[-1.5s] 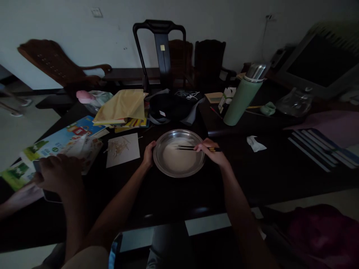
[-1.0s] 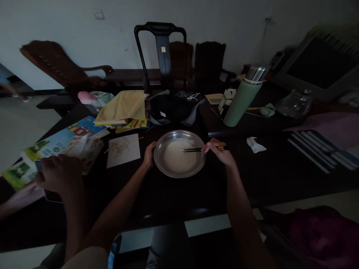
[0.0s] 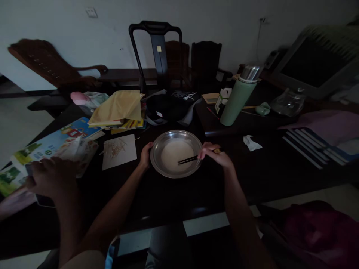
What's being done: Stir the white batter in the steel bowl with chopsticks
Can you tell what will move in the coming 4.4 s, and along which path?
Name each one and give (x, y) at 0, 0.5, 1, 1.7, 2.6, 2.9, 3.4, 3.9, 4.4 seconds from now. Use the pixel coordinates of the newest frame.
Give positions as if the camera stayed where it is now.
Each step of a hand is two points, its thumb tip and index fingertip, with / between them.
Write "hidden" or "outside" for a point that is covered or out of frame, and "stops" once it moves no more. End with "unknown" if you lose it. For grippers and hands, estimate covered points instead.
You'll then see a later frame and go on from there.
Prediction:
pair of black chopsticks with gold ends: (200, 156) (192, 155) (193, 152) (202, 155) (198, 158) (208, 150) (204, 156) (200, 156) (193, 156)

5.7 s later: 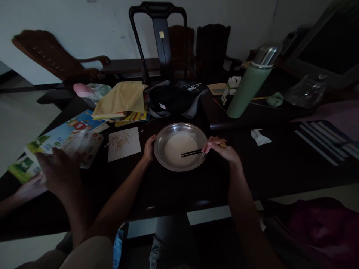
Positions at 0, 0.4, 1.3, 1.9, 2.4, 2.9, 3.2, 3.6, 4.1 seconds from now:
pair of black chopsticks with gold ends: (204, 150) (209, 149) (212, 147) (198, 150) (195, 149) (195, 147) (211, 146) (211, 143) (209, 141)
right hand: (207, 142)/(205, 153) (211, 141)/(208, 152) (214, 139)/(211, 150) (203, 144)/(201, 153) (200, 144)/(198, 153) (198, 143)/(197, 152) (213, 138)/(212, 149) (209, 137)/(207, 147) (207, 136)/(205, 146)

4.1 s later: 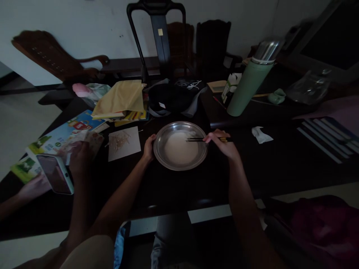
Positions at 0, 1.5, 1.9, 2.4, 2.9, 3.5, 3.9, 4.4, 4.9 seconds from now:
pair of black chopsticks with gold ends: (209, 140) (212, 141) (208, 140) (209, 140) (210, 142) (206, 146) (211, 144) (209, 145) (204, 146)
right hand: (207, 134)/(205, 144) (212, 136)/(209, 145) (209, 135)/(207, 141) (211, 134)/(212, 141) (211, 133)/(212, 141) (209, 135)/(209, 143) (213, 132)/(213, 141) (211, 133)/(211, 142) (207, 135)/(207, 143)

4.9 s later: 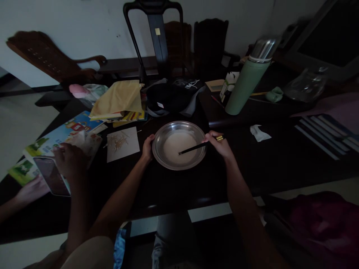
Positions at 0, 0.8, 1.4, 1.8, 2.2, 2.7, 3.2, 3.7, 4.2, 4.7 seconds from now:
pair of black chopsticks with gold ends: (202, 145) (209, 142) (197, 145) (200, 145) (202, 145) (198, 145) (195, 143) (198, 140) (206, 138) (208, 138)
right hand: (205, 134)/(205, 142) (212, 130)/(210, 140) (202, 136)/(202, 143) (205, 134)/(205, 142) (206, 134)/(206, 142) (203, 136)/(203, 143) (200, 137)/(200, 143) (203, 134)/(203, 141) (208, 131)/(208, 139) (210, 131)/(210, 139)

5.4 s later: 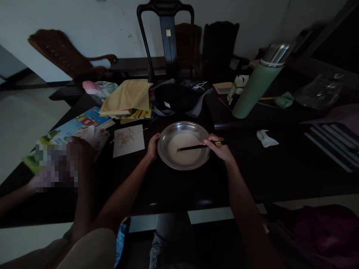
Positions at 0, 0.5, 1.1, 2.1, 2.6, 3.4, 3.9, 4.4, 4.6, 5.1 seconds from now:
pair of black chopsticks with gold ends: (201, 146) (201, 144) (214, 143) (208, 148) (205, 147) (211, 147) (204, 146) (202, 145) (214, 142) (216, 146)
right hand: (206, 139)/(207, 145) (206, 139)/(207, 145) (215, 133)/(214, 142) (213, 136)/(211, 145) (211, 137)/(210, 145) (216, 134)/(215, 144) (210, 137)/(208, 145) (207, 138)/(206, 145) (217, 133)/(214, 142) (219, 132)/(216, 143)

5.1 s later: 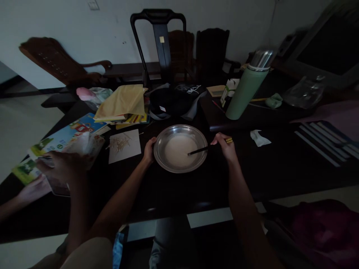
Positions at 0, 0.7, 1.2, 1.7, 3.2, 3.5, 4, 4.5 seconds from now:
pair of black chopsticks with gold ends: (211, 147) (200, 143) (204, 143) (210, 144) (199, 148) (210, 147) (206, 149) (198, 149)
right hand: (213, 134)/(211, 145) (203, 139)/(202, 145) (208, 136)/(205, 144) (212, 134)/(209, 143) (204, 139)/(203, 147) (213, 134)/(210, 145) (210, 136)/(208, 147) (203, 140)/(202, 148)

